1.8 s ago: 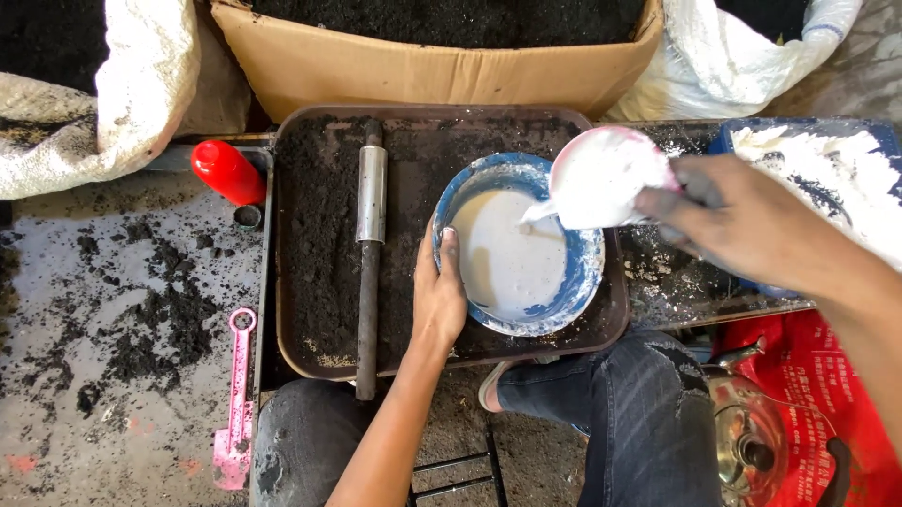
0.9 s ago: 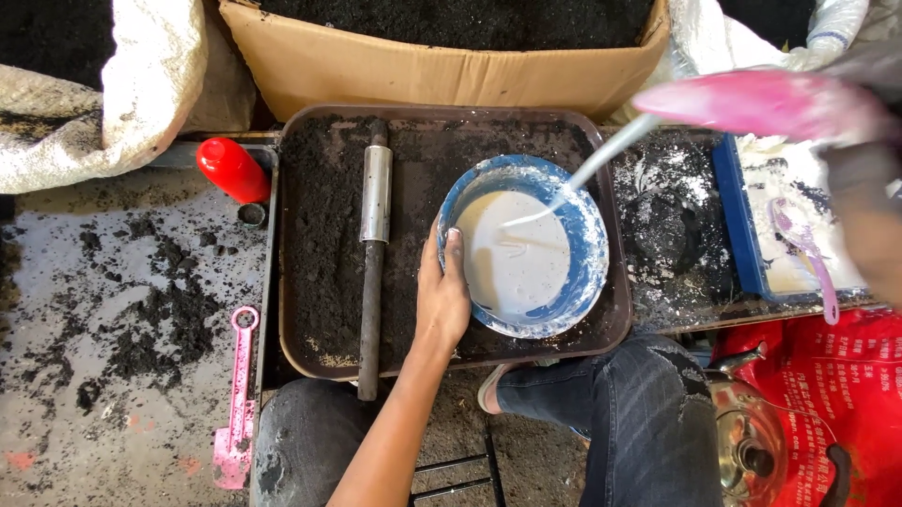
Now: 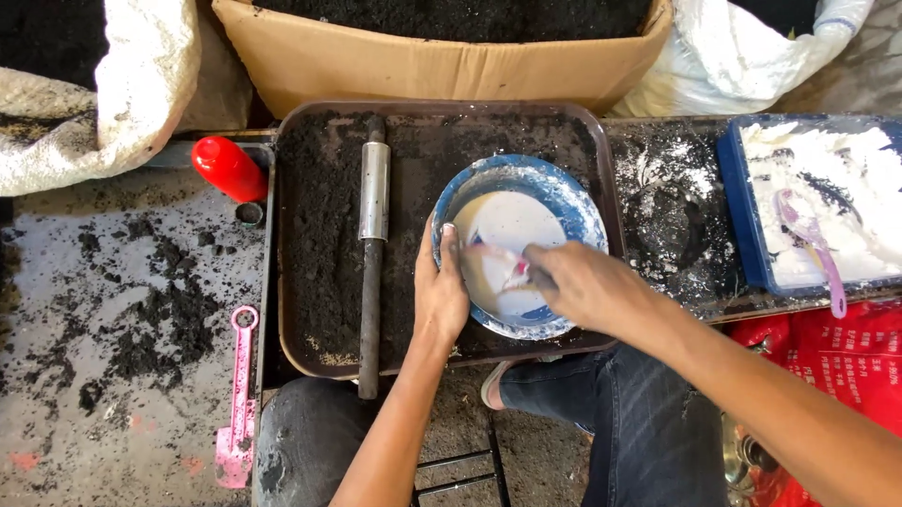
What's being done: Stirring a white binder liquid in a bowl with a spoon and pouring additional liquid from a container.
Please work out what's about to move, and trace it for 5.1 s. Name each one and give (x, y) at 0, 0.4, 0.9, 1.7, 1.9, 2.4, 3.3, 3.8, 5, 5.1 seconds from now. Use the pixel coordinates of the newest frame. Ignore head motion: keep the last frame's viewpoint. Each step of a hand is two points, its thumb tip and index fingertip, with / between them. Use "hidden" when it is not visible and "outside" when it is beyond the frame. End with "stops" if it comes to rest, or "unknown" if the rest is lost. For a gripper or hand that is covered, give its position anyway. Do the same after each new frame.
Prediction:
pink plastic ladle spoon: (519, 268) (587, 265) (564, 211) (525, 273) stops
left hand: (444, 226)/(433, 209) (442, 223)/(430, 206) (448, 228)/(432, 208) (453, 215)/(435, 205) (448, 225)/(429, 210) (467, 225)/(427, 216) (470, 223)/(427, 216) (470, 224)/(434, 211) (457, 221)/(434, 213) (457, 217)/(435, 209)
right hand: (552, 280)/(527, 259) (631, 265)/(603, 253) (584, 236)/(580, 230) (577, 298)/(565, 271) (735, 221)/(733, 198) (770, 172)/(755, 134) (779, 177)/(793, 171) (859, 191)/(846, 197) (551, 216)/(525, 203) (548, 221)/(521, 212)

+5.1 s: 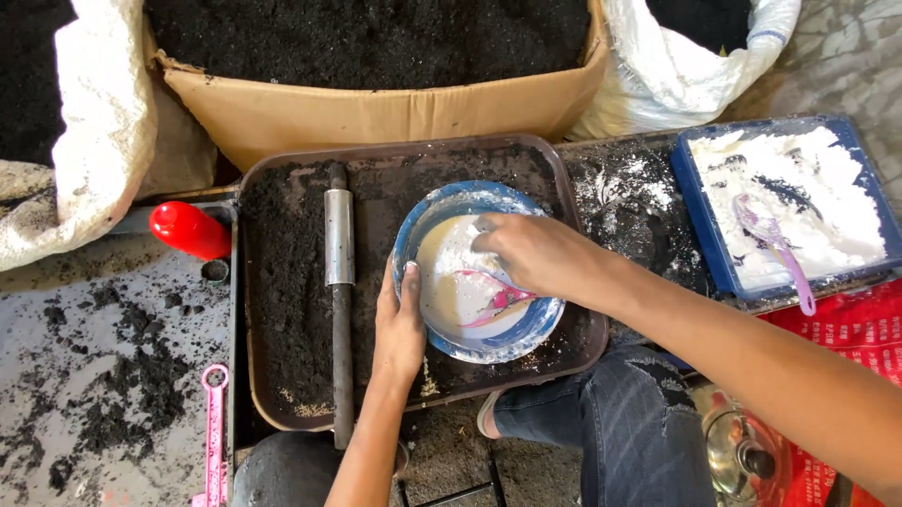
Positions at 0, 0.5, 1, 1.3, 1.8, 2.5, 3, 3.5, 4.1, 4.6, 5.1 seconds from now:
pink plastic ladle spoon: (505, 296) (505, 296) (505, 296) (505, 296) (505, 296) (514, 282) (536, 219) (493, 258) (554, 235) (473, 285) (517, 220)
right hand: (501, 255)/(476, 247) (488, 268)/(471, 255) (476, 268)/(459, 259) (484, 260)/(476, 249) (491, 270)/(467, 244) (537, 290)/(537, 267) (567, 242)/(540, 212) (514, 280)/(506, 260) (581, 274)/(562, 240) (507, 315)/(484, 289) (540, 254)/(528, 230)

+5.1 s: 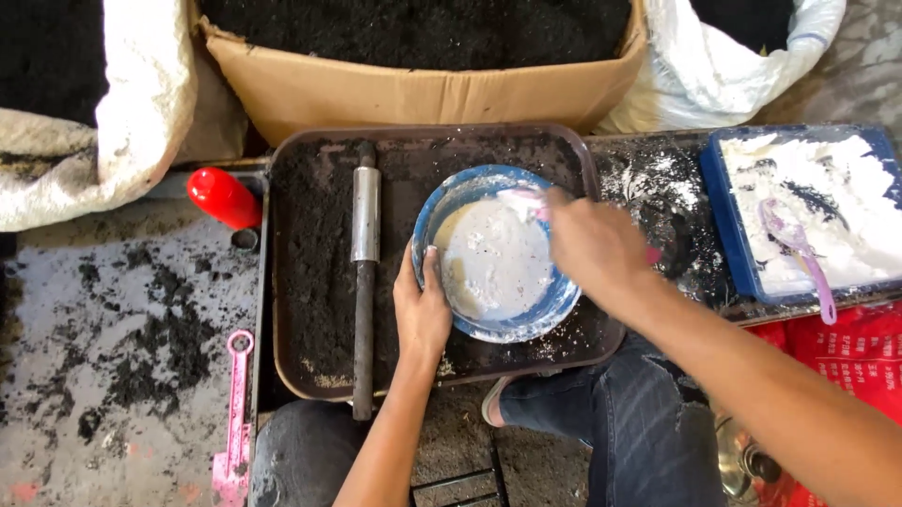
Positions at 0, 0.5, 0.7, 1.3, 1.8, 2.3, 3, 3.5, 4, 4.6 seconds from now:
pink plastic ladle spoon: (541, 207) (490, 263) (492, 290) (524, 198) (488, 275) (578, 261) (487, 278) (508, 197) (470, 277) (559, 251)
right hand: (566, 239)/(555, 216) (519, 277)/(501, 261) (538, 303)/(511, 289) (553, 227)/(535, 209) (530, 296)/(504, 278) (629, 272)/(587, 249) (518, 281)/(495, 262) (537, 212)/(533, 215) (492, 255)/(482, 267) (587, 232)/(568, 242)

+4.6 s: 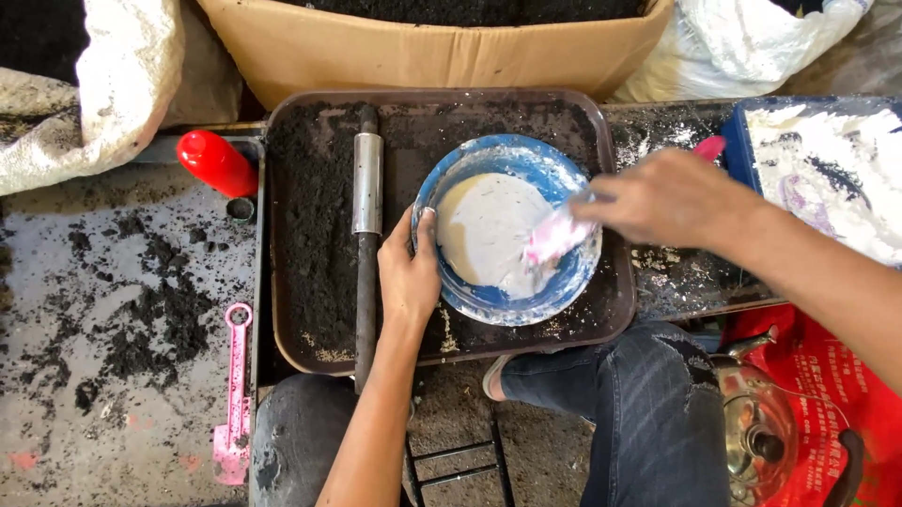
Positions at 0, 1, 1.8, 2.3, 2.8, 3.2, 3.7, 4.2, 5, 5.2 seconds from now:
pink plastic ladle spoon: (571, 225) (576, 222) (539, 287) (509, 196) (508, 266) (569, 176) (508, 208) (493, 261) (556, 183) (532, 198)
right hand: (600, 206)/(580, 216) (616, 234)/(584, 220) (579, 300)/(556, 286) (530, 225)/(532, 224) (548, 275)/(525, 257) (603, 209)/(589, 196) (515, 233)/(529, 239) (525, 273)/(509, 262) (586, 209)/(583, 196) (555, 222)/(562, 227)

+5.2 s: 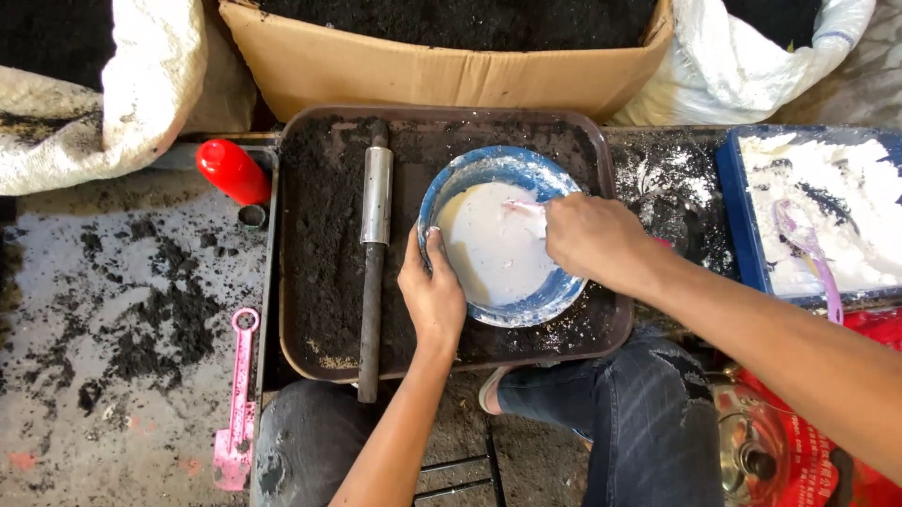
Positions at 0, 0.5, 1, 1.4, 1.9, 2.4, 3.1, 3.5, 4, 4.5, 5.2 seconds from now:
pink plastic ladle spoon: (537, 214) (493, 268) (560, 258) (566, 194) (517, 203) (487, 256) (595, 259) (645, 189) (712, 192) (531, 186) (472, 233)
round blue plastic bowl: (503, 237) (504, 236) (516, 229) (515, 229) (515, 227) (510, 237) (498, 225) (493, 225) (492, 225) (483, 222) (491, 227)
left hand: (427, 234)/(424, 220) (426, 228)/(423, 215) (440, 227)/(439, 216) (451, 222)/(440, 206) (445, 223)/(439, 208) (427, 223)/(432, 210) (415, 215)/(421, 204) (410, 215)/(408, 204) stops
right hand: (558, 238)/(565, 243) (519, 292)/(514, 284) (613, 255)/(577, 246) (591, 223)/(591, 219) (526, 233)/(537, 233) (518, 261)/(498, 242) (645, 255)/(596, 247) (689, 196)/(661, 174) (732, 207)/(744, 177) (553, 213)/(557, 202) (496, 247)/(491, 247)

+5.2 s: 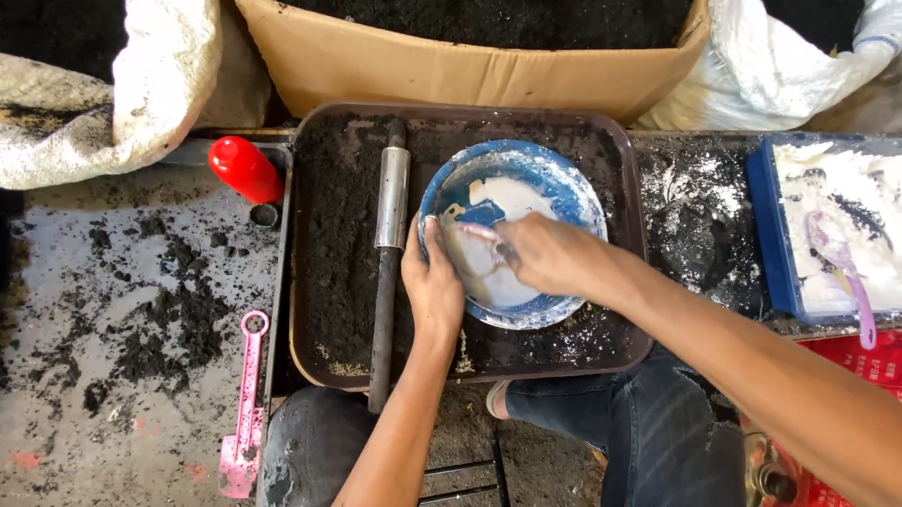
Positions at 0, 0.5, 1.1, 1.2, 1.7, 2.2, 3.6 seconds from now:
pink plastic ladle spoon: (492, 239) (533, 287) (695, 193) (713, 176) (858, 76) hidden (545, 270)
round blue plastic bowl: (513, 234) (520, 236) (505, 208) (505, 208) (506, 207) (507, 206) (521, 221)
left hand: (428, 221)/(429, 207) (433, 222)/(440, 207) (427, 218)/(407, 208) (427, 218)/(406, 208) unknown
right hand: (517, 255)/(511, 253) (572, 286)/(538, 269) (729, 218)/(716, 190) (752, 201)/(746, 174) (859, 126)/(863, 109) unknown

